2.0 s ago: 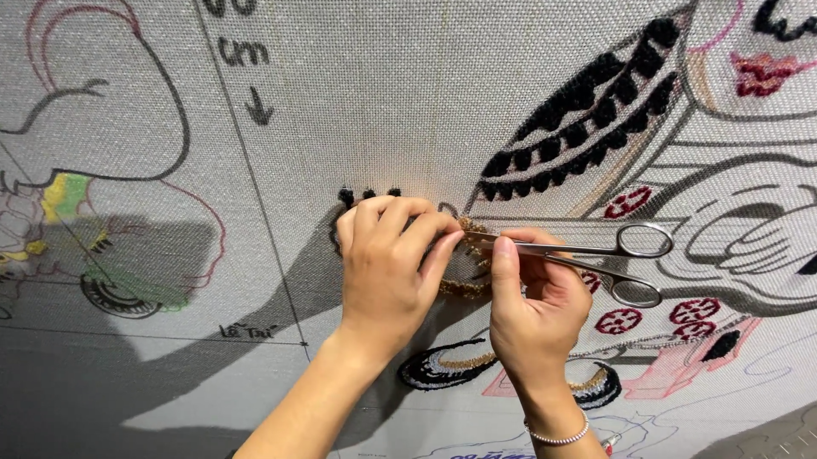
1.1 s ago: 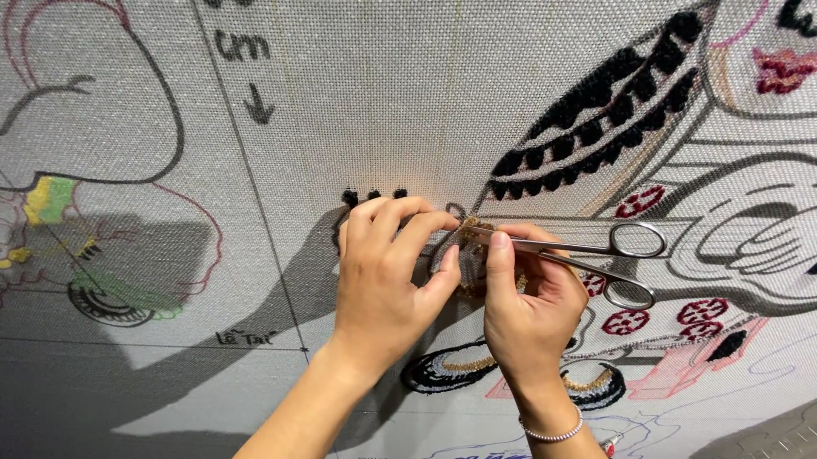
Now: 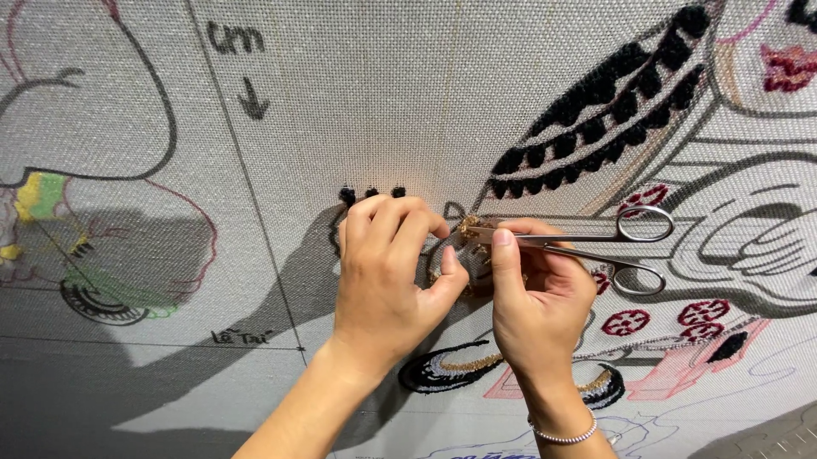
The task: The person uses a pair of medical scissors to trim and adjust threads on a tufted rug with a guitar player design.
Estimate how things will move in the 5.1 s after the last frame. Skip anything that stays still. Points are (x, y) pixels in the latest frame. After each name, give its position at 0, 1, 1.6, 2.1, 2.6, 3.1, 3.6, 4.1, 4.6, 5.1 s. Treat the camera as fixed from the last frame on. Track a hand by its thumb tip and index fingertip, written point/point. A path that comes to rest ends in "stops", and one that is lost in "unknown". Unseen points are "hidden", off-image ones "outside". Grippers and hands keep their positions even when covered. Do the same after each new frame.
steel medical scissors: (568, 246) (581, 244) (577, 247) (581, 247) (589, 254) (572, 265) (568, 271) (567, 283) (566, 282) (562, 273)
left hand: (450, 255)/(440, 232) (464, 241)/(452, 233) (455, 275)/(443, 261) (457, 255)/(445, 252) (465, 273)/(454, 236) (461, 259)/(463, 212) stops
right hand: (502, 237)/(503, 227) (520, 238)/(517, 230) (514, 243)/(514, 233) (520, 241)/(518, 231) (532, 248)/(523, 239) (507, 251)/(505, 241) (504, 254)/(504, 242) (503, 262)/(506, 253) (500, 257)/(501, 252) (496, 253)/(499, 246)

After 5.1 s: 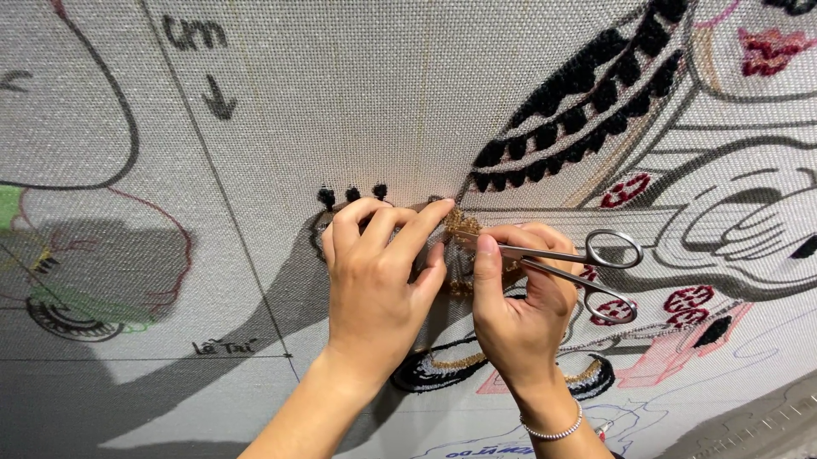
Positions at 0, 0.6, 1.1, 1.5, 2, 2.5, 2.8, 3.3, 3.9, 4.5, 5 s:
steel medical scissors: (548, 261) (553, 250) (544, 249) (565, 249) (574, 243) (555, 246) (545, 251) (564, 252) (549, 256) (566, 253) (564, 253)
left hand: (441, 250)/(446, 202) (439, 248)/(444, 202) (441, 249)/(446, 202) (452, 258)/(430, 230) (453, 252)/(443, 246) (453, 275)/(433, 262) (445, 262)/(431, 250) (445, 269)/(432, 265) (445, 259)/(430, 250) (453, 250)/(436, 238) (448, 266)/(436, 260)
right hand: (481, 243)/(484, 237) (484, 245)/(484, 240) (481, 242)/(482, 237) (501, 243)/(502, 236) (511, 238)/(509, 232) (490, 238)/(491, 235) (481, 251)/(480, 248) (497, 242)/(498, 237) (481, 249)/(482, 243) (502, 247)/(501, 242) (497, 241)/(497, 237)

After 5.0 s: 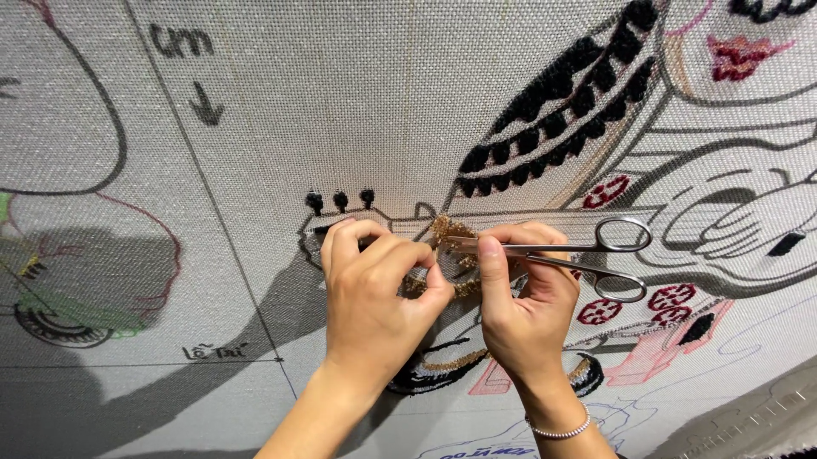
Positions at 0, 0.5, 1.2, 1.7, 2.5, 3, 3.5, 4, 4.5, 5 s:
steel medical scissors: (549, 254) (538, 252) (540, 249) (558, 244) (541, 244) (538, 246) (535, 247) (554, 247) (545, 250) (584, 254)
left hand: (437, 269)/(425, 263) (440, 272)/(422, 261) (440, 265)/(424, 256) (449, 244)/(431, 242) (440, 269)/(421, 262) (437, 256)/(421, 252) (439, 254)/(424, 248) (444, 242)/(429, 241) (437, 266)/(421, 268) (441, 248)/(428, 246)
right hand: (484, 243)/(484, 239) (476, 241)/(477, 236) (476, 244)/(475, 237) (496, 237)/(496, 232) (478, 237)/(480, 231) (475, 240)/(476, 235) (471, 243)/(470, 236) (490, 239)/(491, 234) (480, 243)/(481, 239) (517, 244)/(517, 236)

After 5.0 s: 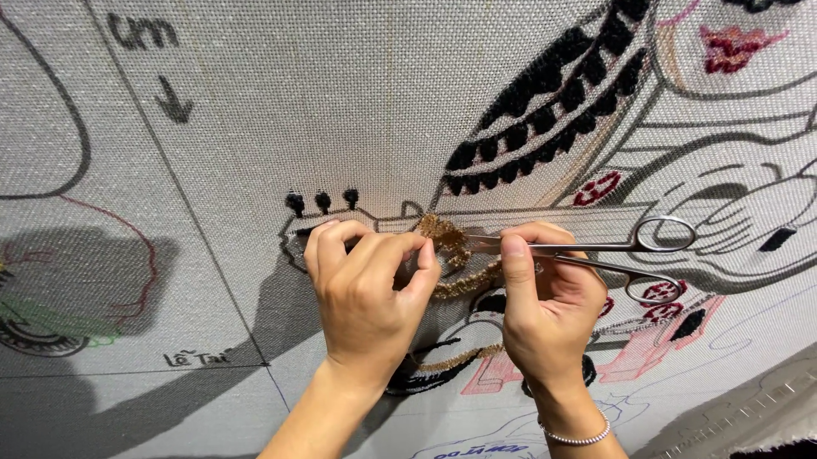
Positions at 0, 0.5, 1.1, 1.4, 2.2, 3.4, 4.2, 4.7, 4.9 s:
steel medical scissors: (577, 254) (587, 270) (595, 281) (599, 284) (596, 283) (621, 313) (577, 368) (542, 328) (532, 318)
left hand: (432, 248)/(419, 247) (426, 277)/(413, 276) (433, 242)/(425, 247) (433, 250)/(424, 254) (438, 252)/(428, 249) (462, 320)/(446, 312) (406, 302)/(416, 242) (409, 294)/(411, 245) (409, 291)/(415, 244)
right hand: (509, 243)/(509, 235) (527, 256)/(526, 243) (531, 265)/(531, 250) (533, 267)/(532, 252) (529, 269)/(529, 254) (554, 296)/(550, 282) (526, 352)/(514, 339) (490, 320)/(488, 304) (477, 307)/(476, 295)

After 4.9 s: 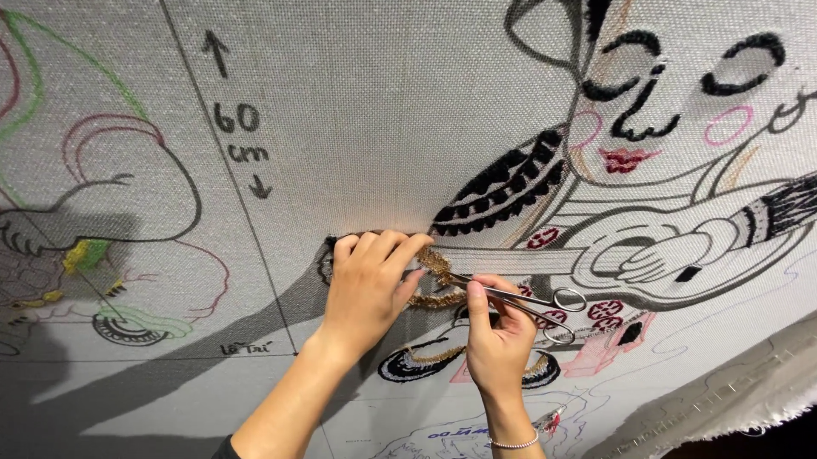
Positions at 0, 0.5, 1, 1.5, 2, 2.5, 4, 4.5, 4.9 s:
steel medical scissors: (516, 300) (503, 296) (501, 290) (502, 289) (501, 285) (502, 281) (503, 275) (499, 279) (528, 277)
left hand: (422, 274)/(427, 239) (428, 272)/(435, 238) (427, 270)/(436, 237) (426, 270)/(436, 237) (412, 275)/(436, 236) (410, 272)/(435, 235) (426, 283)/(432, 238) (425, 284)/(411, 271) (434, 271)/(423, 265)
right hand: (473, 290)/(474, 281) (461, 280)/(464, 275) (458, 275)/(461, 270) (458, 274)/(462, 269) (457, 272)/(459, 267) (460, 268)/(460, 264) (458, 265)/(459, 262) (458, 275)/(459, 271) (485, 272)/(482, 265)

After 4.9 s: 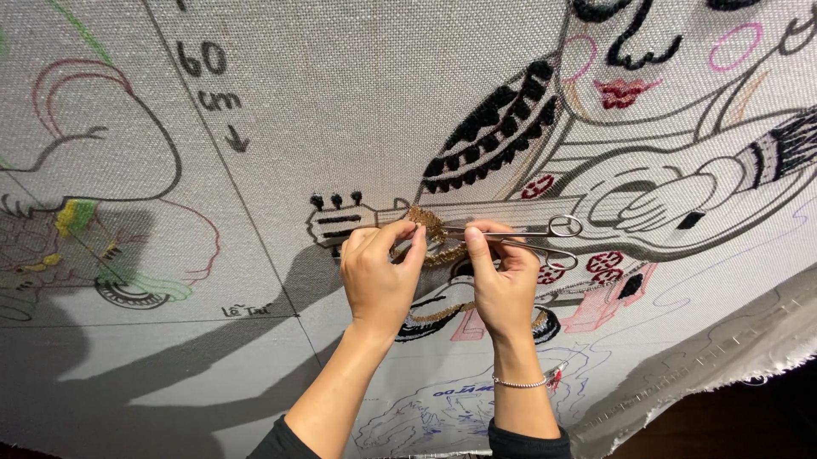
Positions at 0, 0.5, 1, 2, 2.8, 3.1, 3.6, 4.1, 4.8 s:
steel medical scissors: (512, 237) (511, 235) (511, 234) (478, 242) (477, 242) (493, 243) (492, 244) (485, 240) (486, 240)
left hand: (423, 234)/(414, 229) (420, 238)/(413, 236) (423, 266)/(410, 259) (411, 237)/(415, 209) (410, 240)/(412, 213) (422, 240)/(408, 234) (415, 250)/(403, 248) (410, 253)/(410, 242) (416, 248)/(412, 229)
right hand: (471, 234)/(469, 228) (472, 232)/(470, 227) (473, 229)/(471, 223) (440, 231)/(443, 227) (440, 232)/(442, 229) (455, 237)/(456, 233) (451, 233)/(454, 228) (445, 232)/(447, 228) (446, 232)/(447, 229)

